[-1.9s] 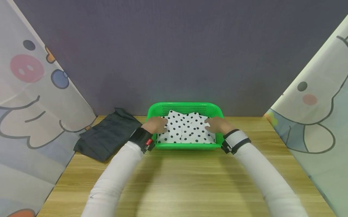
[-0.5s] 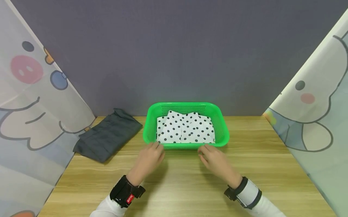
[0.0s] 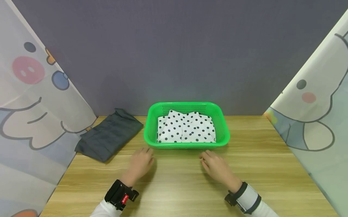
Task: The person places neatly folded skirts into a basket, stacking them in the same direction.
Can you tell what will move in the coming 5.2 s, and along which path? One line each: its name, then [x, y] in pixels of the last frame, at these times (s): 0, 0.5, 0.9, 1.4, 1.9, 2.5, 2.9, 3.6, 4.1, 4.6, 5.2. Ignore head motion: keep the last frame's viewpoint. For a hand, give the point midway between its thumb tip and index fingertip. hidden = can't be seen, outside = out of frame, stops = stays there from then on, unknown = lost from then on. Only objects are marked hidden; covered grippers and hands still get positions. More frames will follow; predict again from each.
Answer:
dark gray pleated skirt: [108, 136] [108, 136] [108, 136] [109, 136] [109, 138] [109, 142] [110, 145] [110, 152] [111, 158] [113, 163] [118, 172]
left hand: [149, 160] [133, 145] [127, 138] [126, 135] [125, 139] [124, 146] [123, 149] [119, 156] [121, 163] [122, 170] [128, 182]
right hand: [201, 162] [200, 163] [196, 166] [192, 168] [190, 169] [190, 171] [189, 171] [184, 174] [176, 176] [171, 180] [164, 187]

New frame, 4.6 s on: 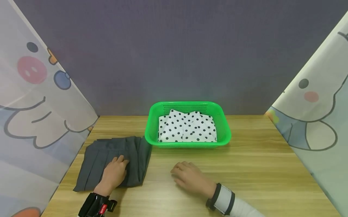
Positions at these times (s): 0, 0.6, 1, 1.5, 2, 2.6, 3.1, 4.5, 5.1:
dark gray pleated skirt: [114, 162] [120, 171] [126, 177] [135, 178] [136, 178] [145, 179] [155, 180] [185, 179] [190, 179]
left hand: [123, 169] [130, 181] [138, 186] [147, 187] [136, 185] [125, 185] [136, 186] [166, 184] [171, 184]
right hand: [172, 180] [165, 187] [160, 190] [156, 195] [158, 195] [167, 192] [174, 188] [202, 185] [207, 184]

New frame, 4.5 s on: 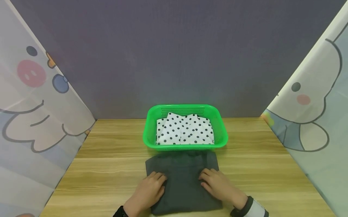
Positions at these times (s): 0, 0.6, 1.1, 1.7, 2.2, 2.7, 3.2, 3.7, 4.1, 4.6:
left hand: [164, 187] [170, 186] [163, 179] [161, 177] [162, 179] [162, 179] [160, 178] [158, 184] [156, 186] [153, 179]
right hand: [201, 187] [205, 185] [210, 178] [210, 174] [208, 174] [206, 174] [207, 175] [210, 177] [210, 177] [213, 171]

